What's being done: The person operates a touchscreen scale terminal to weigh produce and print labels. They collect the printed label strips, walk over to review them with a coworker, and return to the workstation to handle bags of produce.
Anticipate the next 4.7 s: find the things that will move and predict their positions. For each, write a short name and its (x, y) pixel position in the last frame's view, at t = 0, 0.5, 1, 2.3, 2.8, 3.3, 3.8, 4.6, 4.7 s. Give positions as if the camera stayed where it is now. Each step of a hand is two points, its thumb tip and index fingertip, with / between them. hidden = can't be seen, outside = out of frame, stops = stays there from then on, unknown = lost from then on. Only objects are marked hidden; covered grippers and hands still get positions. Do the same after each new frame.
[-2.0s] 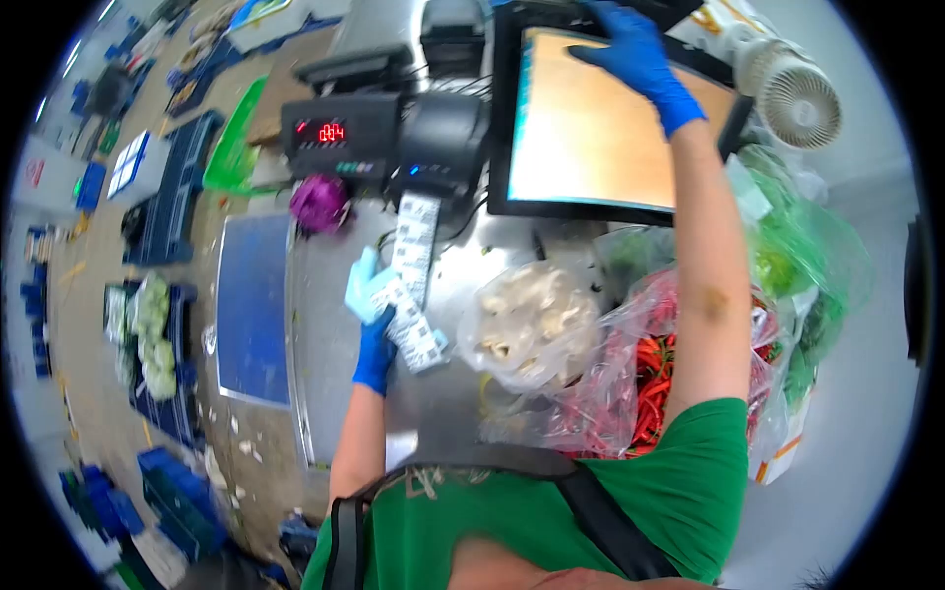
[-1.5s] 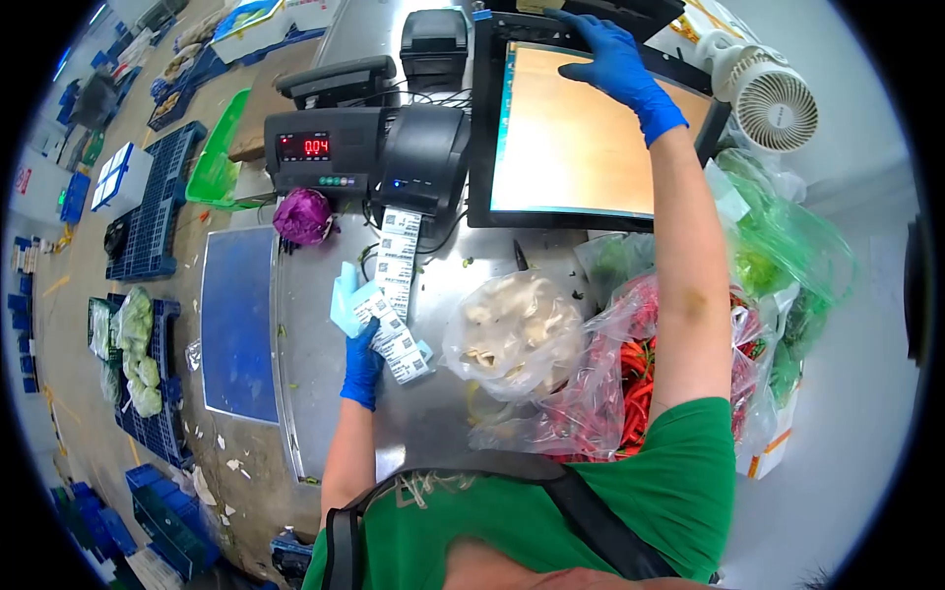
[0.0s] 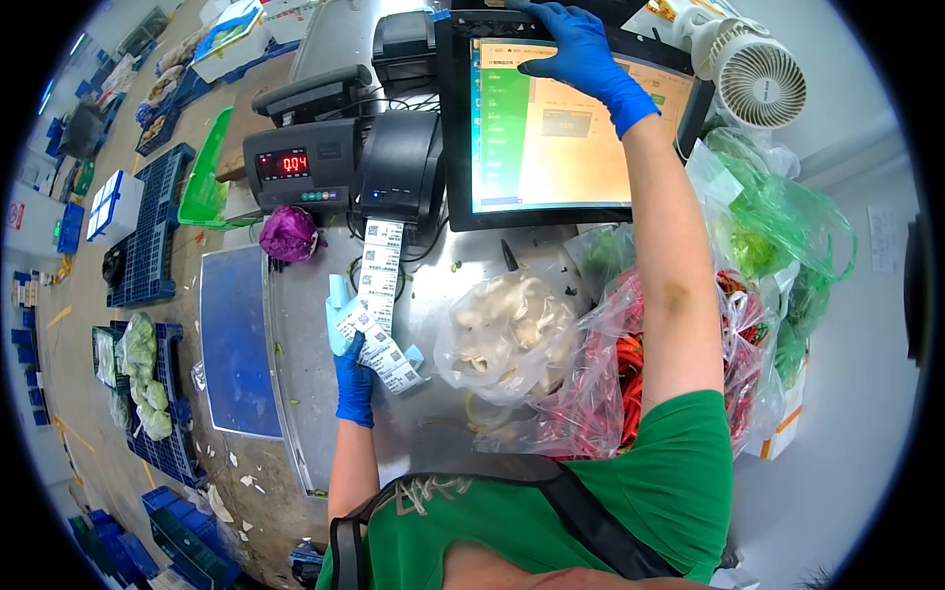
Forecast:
printed label strip: (380, 271) (380, 271) (380, 271) (378, 272) (353, 270) (360, 449) (208, 503) (97, 396) (88, 380)
printed label strip with blue backing: hidden (376, 347) (375, 350) (358, 334) (314, 250) (266, 459) (171, 526) (85, 410) (77, 393)
right hand: (527, 67)/(521, 5) (531, 78)/outside (535, 109)/(537, 69) (540, 287)/(516, 272) (571, 439)/(544, 420) (498, 541)/(496, 517) (200, 523)/(194, 504) (91, 407)/(90, 394) (83, 390)/(81, 378)

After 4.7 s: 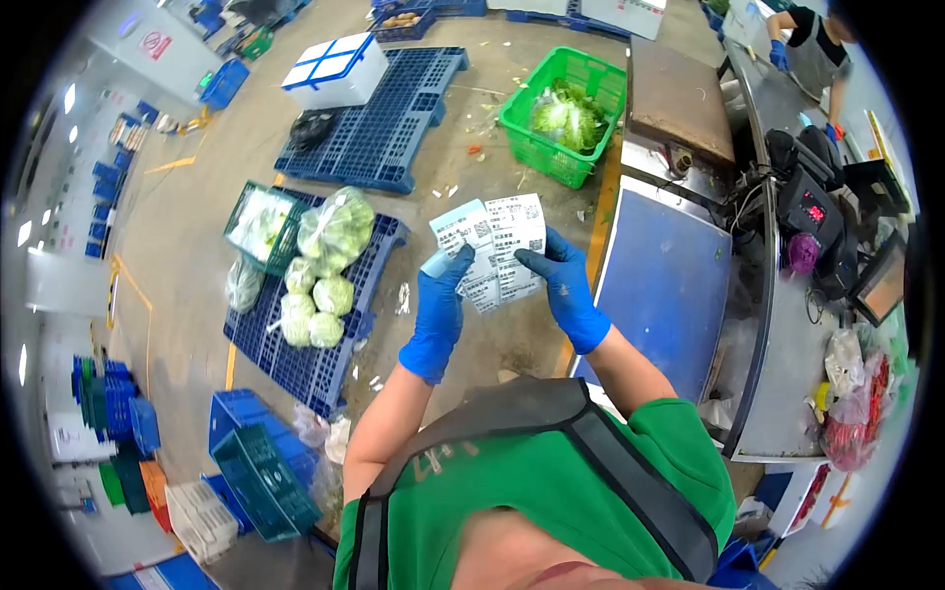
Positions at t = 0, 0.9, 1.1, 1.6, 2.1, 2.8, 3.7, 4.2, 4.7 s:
printed label strip: (517, 242) (561, 42) (525, 13) outside outside outside (790, 36) (809, 53) (822, 67)
printed label strip with blue backing: (470, 251) (538, 46) (507, 19) outside outside outside (775, 35) (799, 54) (810, 73)
left hand: (473, 252)/(477, 239) (545, 47)/(547, 47) (515, 22)/(518, 24) outside outside outside (765, 27)/(769, 31) (787, 44)/(793, 50) (799, 60)/(803, 68)
right hand: (523, 257)/(521, 231) (573, 38)/(573, 39) (527, 20)/(529, 22) outside outside outside (782, 45)/(790, 53) (801, 63)/(808, 70) (816, 78)/(819, 84)

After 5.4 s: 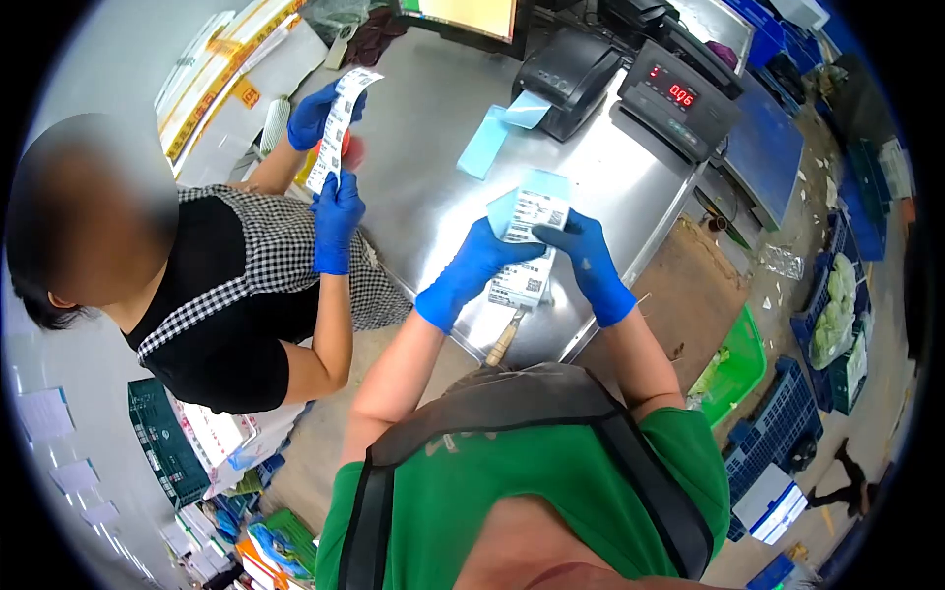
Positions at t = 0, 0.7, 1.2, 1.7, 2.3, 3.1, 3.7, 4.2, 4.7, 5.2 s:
printed label strip with blue backing: (532, 236) (484, 201) (459, 190) (402, 167) (341, 117) (341, 117) (341, 117) (341, 117) hidden hidden
printed label strip with blue backing: hidden (427, 217) (422, 284) (406, 308) (430, 265) (404, 167) (386, 171) (376, 93) stops
left hand: (541, 249)/(542, 221) (456, 233)/(442, 193) (436, 292)/(433, 263) (418, 315)/(411, 287) (438, 291)/(435, 264) (391, 244)/(390, 223) (369, 247)/(370, 237) (377, 272)/(387, 260) (524, 405)/(535, 402) (617, 495)/(618, 489)
right hand: (538, 234)/(534, 211) (478, 181)/(475, 161) (450, 151)/(448, 134) (417, 141)/(419, 135) (442, 224)/(433, 216) (422, 114)/(417, 104) (404, 117)/(402, 109) (460, 136)/(445, 130) (675, 489)/(683, 475) outside

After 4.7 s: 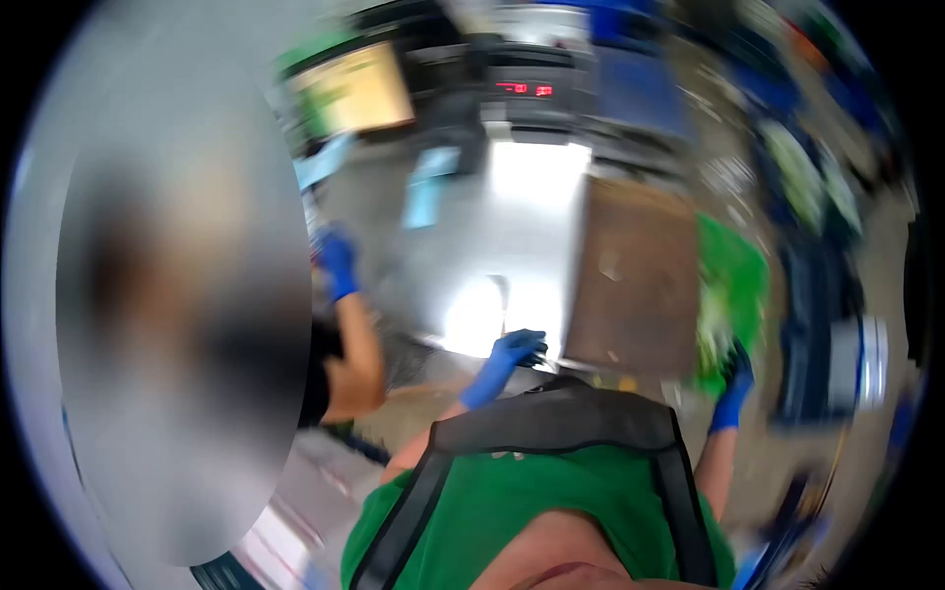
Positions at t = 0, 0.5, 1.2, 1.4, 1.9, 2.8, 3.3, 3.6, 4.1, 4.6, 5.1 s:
clear bag of white mushrooms: hidden hidden hidden hidden (460, 26) (460, 26) (460, 26) (460, 26) (460, 26) (454, 24) (460, 1)
left hand: (533, 341)/(543, 338) (689, 403)/(688, 402) (719, 407)/(713, 411) (783, 302)/(778, 304) (776, 279)/(770, 284) (699, 37)/(696, 43) (630, 2)/(624, 5) (622, 13)/(620, 20) outside/(550, 1) (466, 9)/(466, 16) outside
right hand: (732, 355)/(731, 342) (720, 566)/(724, 559) (843, 400)/(844, 392) (841, 418)/(839, 416) (841, 222)/(839, 222) (749, 86)/(748, 88) outside outside outside (477, 13)/(465, 17) outside

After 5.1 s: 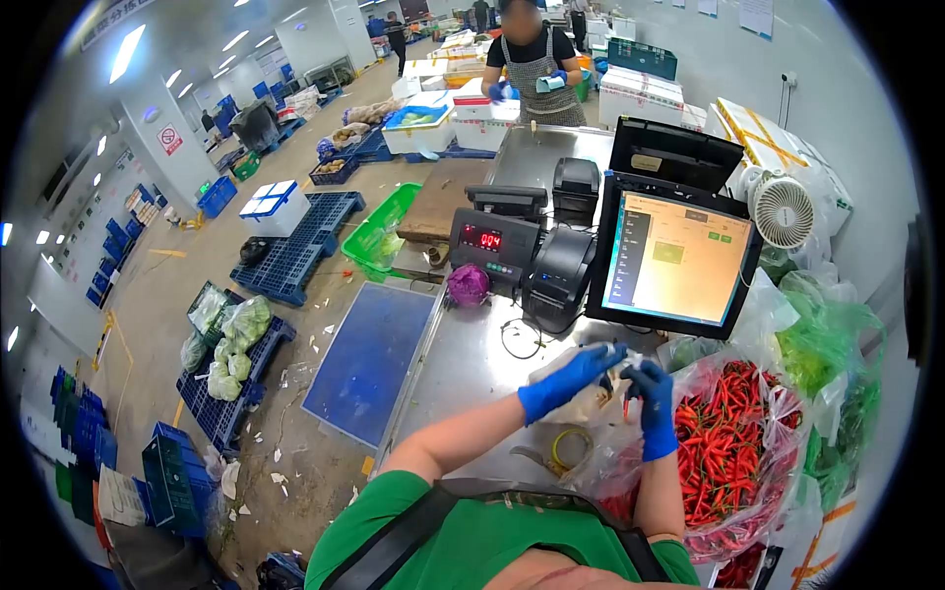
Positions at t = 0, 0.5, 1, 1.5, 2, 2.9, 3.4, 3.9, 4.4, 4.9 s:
clear bag of white mushrooms: (598, 391) (564, 429) (548, 432) (577, 414) (571, 426) stops
left hand: (617, 353)/(625, 346) (583, 399)/(597, 408) (550, 424)/(558, 421) (401, 407)/(404, 401) (388, 325)/(382, 310) (486, 263)/(495, 266) (425, 450)/(432, 416) (382, 483)/(390, 474) (466, 417)/(439, 401) (476, 411)/(446, 396)
right hand: (632, 375)/(630, 364) (575, 416)/(586, 390) (535, 438)/(564, 401) (605, 409)/(605, 395) (586, 444)/(587, 418) (638, 472)/(661, 421) (428, 469)/(413, 418) (406, 114)/(419, 96) (610, 350)/(614, 331) (640, 273)/(641, 250)

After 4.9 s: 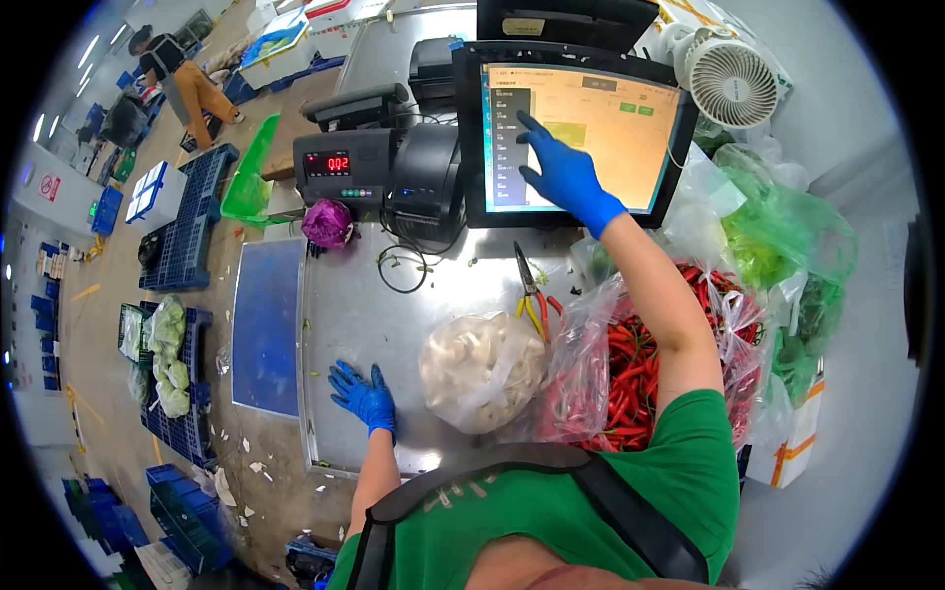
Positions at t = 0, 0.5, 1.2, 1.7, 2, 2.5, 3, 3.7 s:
right hand: (525, 170)/(521, 140) (560, 252)/(550, 226) (547, 215)/(540, 207) (537, 176)/(526, 152) (560, 263)/(540, 235) (584, 450)/(581, 432) (559, 543)/(561, 537) (567, 460)/(569, 464)

